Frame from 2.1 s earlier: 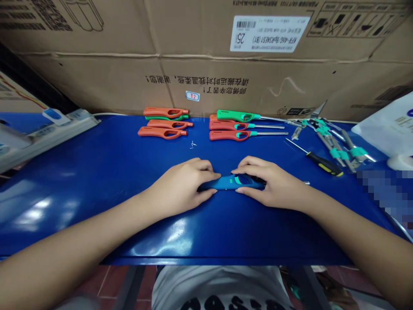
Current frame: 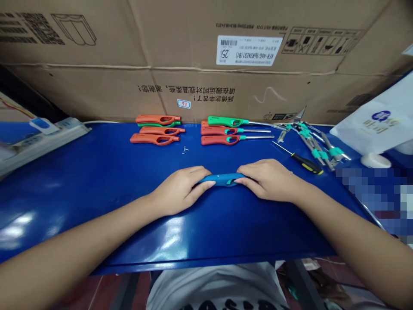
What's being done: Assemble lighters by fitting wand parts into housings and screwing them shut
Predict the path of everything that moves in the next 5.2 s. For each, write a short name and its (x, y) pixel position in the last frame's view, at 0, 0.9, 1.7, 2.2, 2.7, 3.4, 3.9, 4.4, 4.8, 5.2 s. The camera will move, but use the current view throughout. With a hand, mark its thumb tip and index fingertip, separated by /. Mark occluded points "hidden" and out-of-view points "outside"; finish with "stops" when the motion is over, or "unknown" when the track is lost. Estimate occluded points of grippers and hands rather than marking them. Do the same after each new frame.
blue utility lighter: (226, 179) (222, 191) (224, 179) (227, 181) (225, 179) (222, 184) (219, 189) (222, 187) (222, 182) (224, 176)
left hand: (214, 182)/(212, 185) (220, 200)/(222, 191) (215, 189)/(219, 182) (213, 189)/(220, 180) (214, 189)/(219, 182) (215, 191)/(221, 184) (221, 196)/(224, 187) (219, 197)/(228, 185) (215, 188)/(221, 179) (212, 185)/(217, 173)
right hand: (235, 180)/(241, 182) (228, 198)/(222, 191) (240, 182)/(241, 182) (236, 187)/(241, 183) (236, 183)/(242, 183) (232, 192)/(227, 183) (228, 195)/(228, 189) (229, 193)/(227, 183) (228, 189)/(229, 182) (236, 185)/(245, 181)

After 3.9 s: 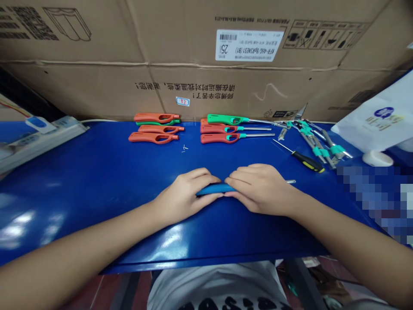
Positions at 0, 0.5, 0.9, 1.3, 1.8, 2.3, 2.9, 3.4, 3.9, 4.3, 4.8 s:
blue utility lighter: (219, 188) (222, 186) (222, 181) (225, 174) (218, 175) (218, 171) (220, 177) (218, 184) (219, 187) (218, 188) (222, 183)
left hand: (221, 195)/(224, 186) (219, 196)/(228, 184) (215, 187)/(222, 178) (212, 184)/(218, 171) (207, 182)/(206, 179) (206, 177)/(206, 173) (212, 183)/(213, 177) (213, 192)/(215, 185) (213, 194)/(216, 188) (214, 196)/(214, 196) (214, 190)/(218, 181)
right hand: (228, 194)/(229, 187) (230, 192)/(227, 182) (228, 188)/(229, 180) (236, 184)/(245, 180) (244, 182)/(242, 169) (245, 170)/(245, 174) (235, 178)/(235, 176) (235, 184)/(236, 186) (234, 187)/(234, 190) (234, 188)/(234, 189) (234, 185)/(238, 187)

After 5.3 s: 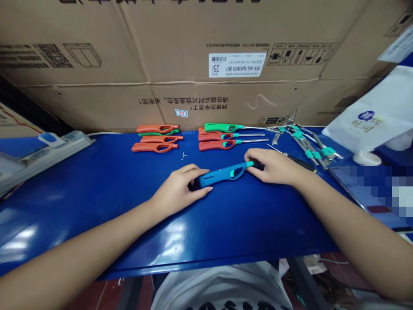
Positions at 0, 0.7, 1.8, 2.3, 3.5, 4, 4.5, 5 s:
blue utility lighter: (226, 174) (230, 178) (228, 183) (228, 183) (235, 182) stops
black and yellow screwdriver: (296, 160) (269, 161) (213, 156) (211, 153) (247, 156) (246, 159) (247, 161) (248, 163)
small silver screw: hidden hidden hidden (183, 148) (209, 171) (208, 175) (210, 180) (211, 183)
left hand: (210, 187)/(212, 173) (209, 187)/(211, 173) (213, 192)/(215, 179) (212, 191)/(216, 177) (210, 179)/(212, 170) (210, 179)/(210, 180) (212, 184)/(212, 184) (212, 186)/(213, 185)
right hand: (248, 167)/(249, 167) (252, 166)/(265, 169) (211, 157)/(212, 161) (208, 154)/(209, 157) (247, 144)/(246, 153) (246, 146)/(245, 156) (246, 151)/(248, 158) (246, 154)/(248, 160)

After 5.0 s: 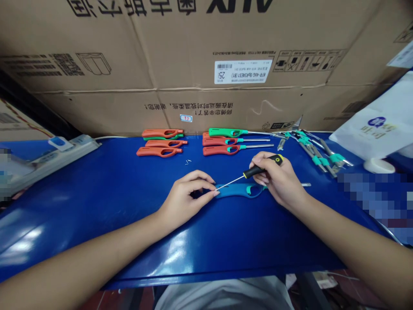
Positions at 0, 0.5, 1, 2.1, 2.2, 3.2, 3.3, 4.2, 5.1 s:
small silver screw: (216, 190) (218, 194) (220, 197) (224, 197) (225, 196) (222, 199) stops
left hand: (217, 193)/(218, 192) (218, 196)/(219, 195) (222, 201)/(222, 199) (224, 199)/(228, 199) (225, 200)/(229, 197) (224, 207)/(229, 193) (224, 206)/(227, 194) (222, 206)/(224, 198) (223, 207)/(226, 192)
right hand: (252, 161)/(255, 167) (252, 171)/(255, 166) (249, 173)/(257, 146) (252, 171)/(273, 140) (249, 173)/(271, 142) (246, 187)/(268, 155) (248, 185)/(270, 155) (245, 184)/(265, 152) (242, 187)/(261, 154)

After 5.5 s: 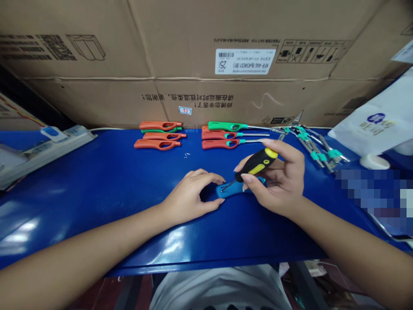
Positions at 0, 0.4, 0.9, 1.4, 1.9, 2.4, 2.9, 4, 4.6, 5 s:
blue utility lighter: (236, 188) (236, 188) (235, 189) (233, 190) (233, 189) (233, 189) (234, 189) (239, 187) (219, 191) (220, 191)
black and yellow screwdriver: (252, 166) (248, 168) (235, 159) (232, 160) (235, 163) (235, 163) (235, 163) (249, 160) (236, 191) (233, 195)
right hand: (242, 178)/(264, 143) (240, 180)/(261, 145) (227, 176)/(232, 134) (224, 172)/(223, 137) (228, 175)/(229, 139) (228, 174)/(230, 140) (227, 175)/(230, 142) (240, 167)/(225, 155) (235, 194)/(227, 194) (235, 193)/(227, 194)

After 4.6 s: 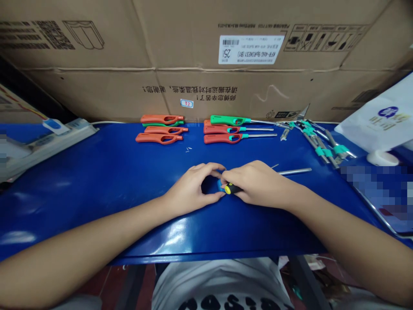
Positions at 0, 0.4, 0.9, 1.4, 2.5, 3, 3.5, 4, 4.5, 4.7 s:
blue utility lighter: (221, 185) (222, 185) (241, 183) stops
black and yellow screwdriver: (237, 186) (235, 190) (231, 187) (231, 190) (232, 188) (246, 176) (242, 182) (250, 152) (254, 146) (254, 147)
left hand: (221, 192)/(226, 171) (221, 192)/(226, 174) (221, 192)/(226, 174) (221, 192)/(226, 175) (221, 194)/(227, 175) (222, 182)/(224, 178) (225, 186)/(226, 185) (224, 185)/(225, 186) stops
right hand: (237, 188)/(229, 188) (237, 187)/(229, 188) (226, 191)/(220, 178) (230, 189)/(222, 182) (227, 192)/(221, 182) (237, 179)/(229, 179) (234, 185)/(227, 188) (243, 142)/(241, 139) (259, 128)/(256, 130) (254, 132)/(256, 131)

